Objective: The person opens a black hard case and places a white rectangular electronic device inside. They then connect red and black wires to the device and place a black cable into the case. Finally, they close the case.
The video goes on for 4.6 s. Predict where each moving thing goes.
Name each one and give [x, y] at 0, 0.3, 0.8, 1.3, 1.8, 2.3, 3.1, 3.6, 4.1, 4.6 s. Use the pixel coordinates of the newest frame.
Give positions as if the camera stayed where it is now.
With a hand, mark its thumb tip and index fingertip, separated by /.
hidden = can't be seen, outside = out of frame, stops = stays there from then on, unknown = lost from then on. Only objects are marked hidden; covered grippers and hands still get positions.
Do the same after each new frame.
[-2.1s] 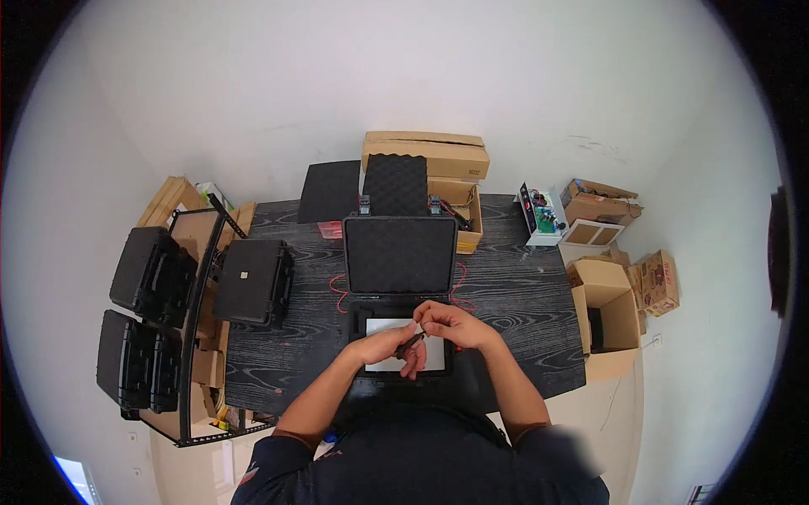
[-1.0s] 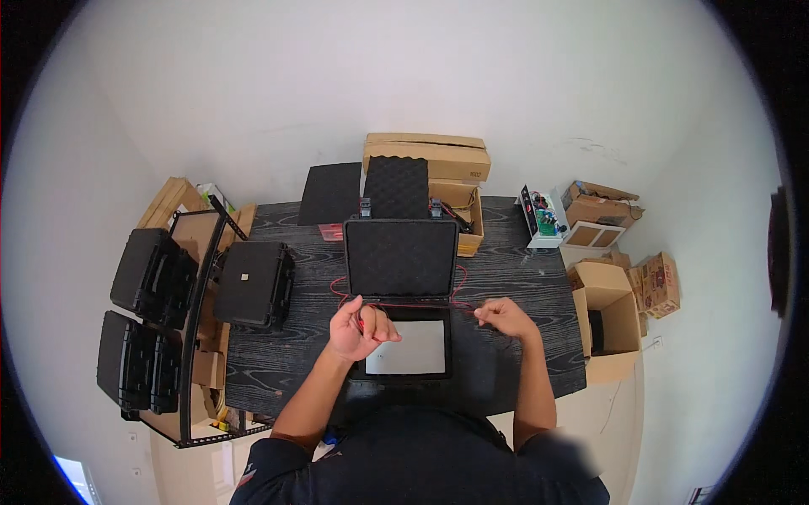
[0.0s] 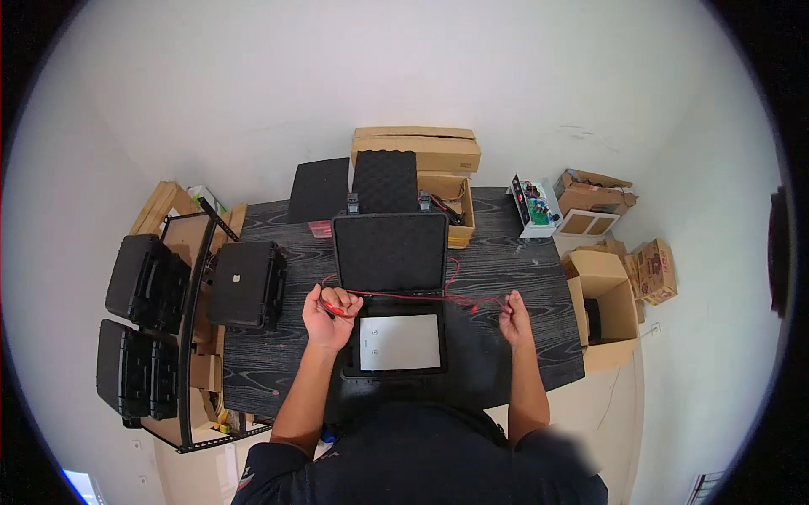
red and black test lead wires: [411, 298] [393, 308] [389, 294] [392, 306] [390, 337] [378, 309] [384, 325] [383, 316] [363, 309] [351, 305]
left hand: [314, 285]/[331, 307] [299, 281]/[317, 301] [295, 284]/[313, 303] [314, 287]/[334, 312] [386, 332]/[388, 357] [373, 300]/[372, 261] [371, 300]/[397, 315] [359, 310]/[365, 344] [329, 292]/[338, 311] [326, 286]/[346, 291]
right hand: [514, 293]/[512, 293] [480, 313]/[479, 325] [473, 317]/[475, 301] [480, 307]/[476, 311] [406, 324]/[400, 308] [406, 336]/[407, 340] [415, 314]/[416, 322] [424, 317]/[420, 318] [460, 300]/[455, 312] [454, 331]/[460, 323]

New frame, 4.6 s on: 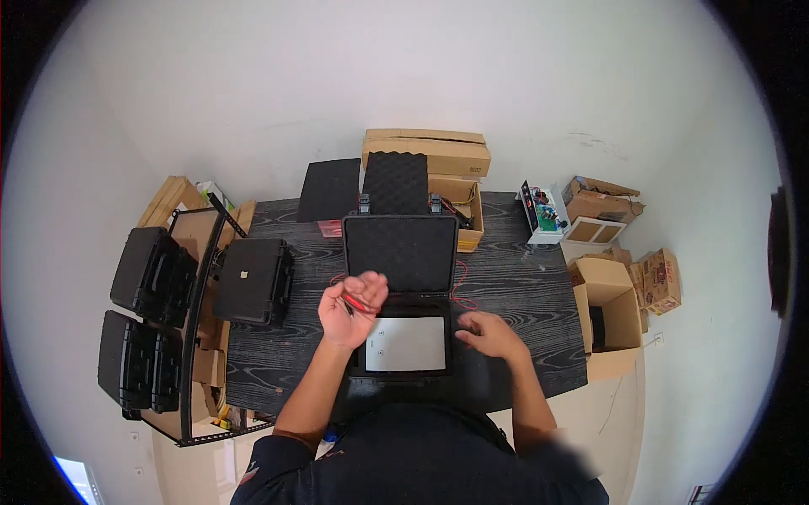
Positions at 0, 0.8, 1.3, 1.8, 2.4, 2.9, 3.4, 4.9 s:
red and black test lead wires: [360, 304] [375, 303] [375, 306] [409, 343] [402, 344] [401, 348] [406, 344] [388, 319]
left hand: [336, 284]/[356, 290] [360, 281]/[387, 272] [357, 280]/[385, 275] [412, 310]/[431, 348] [401, 317]/[404, 367] [405, 329]/[398, 371] [414, 314]/[409, 355] [370, 284]/[382, 311]
right hand: [461, 334]/[467, 327] [405, 333]/[403, 336] [425, 326]/[428, 328] [424, 326]/[422, 318] [422, 334]/[424, 339] [452, 312]/[444, 326] [427, 327]/[422, 319] [420, 319]/[418, 309]

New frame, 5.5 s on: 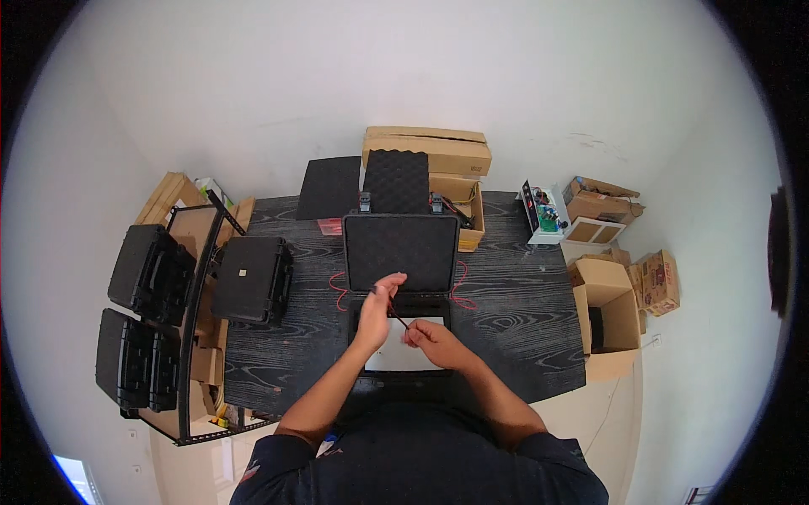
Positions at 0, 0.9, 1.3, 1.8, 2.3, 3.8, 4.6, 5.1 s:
red and black test lead wires: [392, 309] [407, 350] [400, 342] [397, 335] [400, 335] [358, 355] [358, 360] [357, 352]
left hand: [379, 285]/[402, 283] [420, 324]/[409, 369] [402, 315]/[396, 359] [391, 305]/[392, 348] [390, 306]/[399, 325] [363, 362]/[354, 353] [362, 371]/[355, 356] [362, 358]/[349, 337]
right hand: [410, 330]/[409, 339] [418, 337]/[422, 337] [418, 326]/[414, 332] [415, 335]/[407, 322] [410, 335]/[404, 323] [363, 340]/[355, 335] [367, 347]/[356, 343] [368, 347]/[358, 339]

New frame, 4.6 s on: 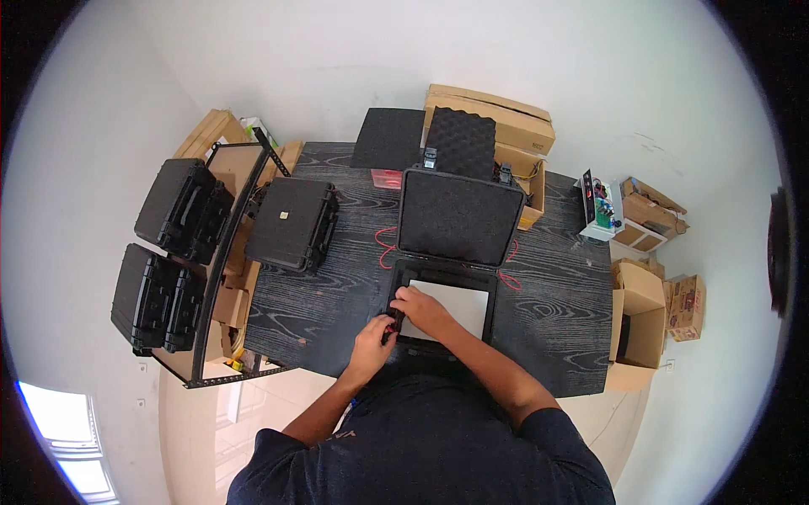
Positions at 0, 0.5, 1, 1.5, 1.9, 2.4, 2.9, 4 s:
left hand: [395, 335]/[391, 319] [397, 321]/[388, 298] [389, 337]/[381, 317] [394, 330]/[388, 311] [396, 320]/[391, 309] [400, 317]/[396, 310] [397, 312]/[393, 308] [400, 310]/[392, 304]
right hand: [404, 311]/[394, 304] [405, 311]/[396, 301] [402, 309]/[396, 303] [401, 311]/[397, 305] [402, 312]/[399, 304] [444, 311]/[441, 306] [472, 313]/[470, 308] [466, 315]/[464, 310]

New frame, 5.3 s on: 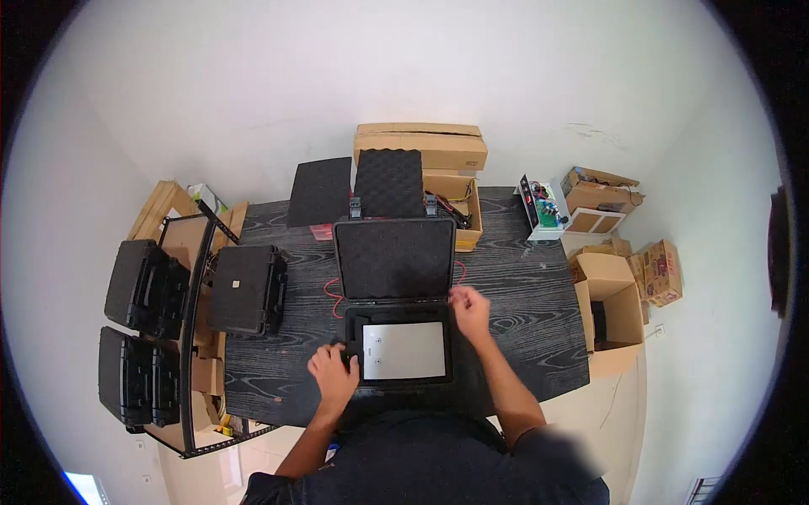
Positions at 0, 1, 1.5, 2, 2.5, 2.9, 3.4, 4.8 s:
black cable: hidden hidden hidden [446, 204] [460, 194] [452, 192] [486, 173] [500, 281]
left hand: [352, 358]/[344, 348] [360, 364]/[356, 356] [361, 365]/[356, 354] [361, 365]/[356, 354] [361, 363]/[356, 353] [361, 364]/[357, 354] [360, 363]/[357, 353] [379, 360]/[375, 350]
right hand: [455, 294]/[452, 291] [450, 221]/[454, 216] [444, 223]/[443, 221] [449, 212]/[451, 206] [456, 212]/[462, 205] [449, 205]/[455, 200] [516, 174]/[511, 174] [456, 238]/[454, 233]

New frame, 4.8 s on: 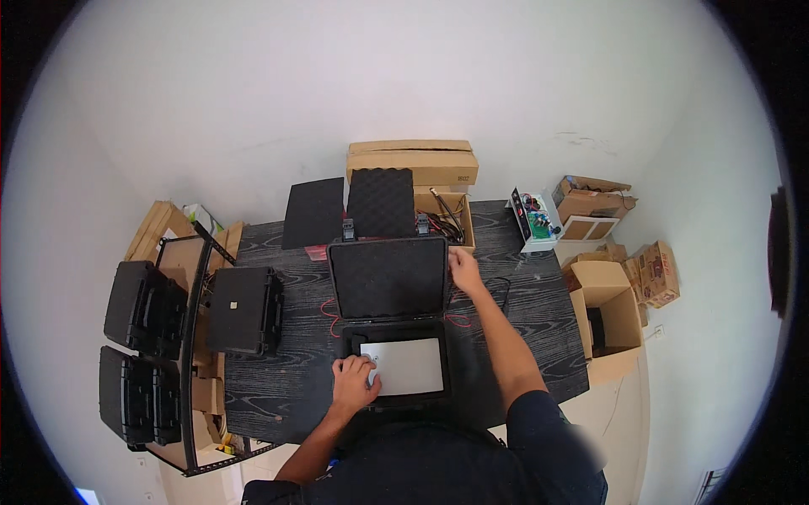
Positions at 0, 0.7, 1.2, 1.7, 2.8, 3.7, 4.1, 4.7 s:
black cable: [496, 295] [497, 319] [498, 322] [478, 327] [423, 354] [398, 345] [408, 364] [410, 355]
left hand: [377, 377]/[374, 367] [376, 378]/[373, 368] [375, 377]/[372, 367] [408, 366]/[407, 350] [422, 363]/[414, 344] [361, 323]/[350, 289] [410, 354]/[415, 361] [416, 365]/[423, 365]
right hand: [450, 255]/[448, 249] [512, 303]/[510, 305] [506, 288]/[510, 282] [478, 320]/[477, 310] [428, 357]/[424, 355] [413, 360]/[408, 345] [420, 374]/[410, 360] [431, 357]/[429, 341]

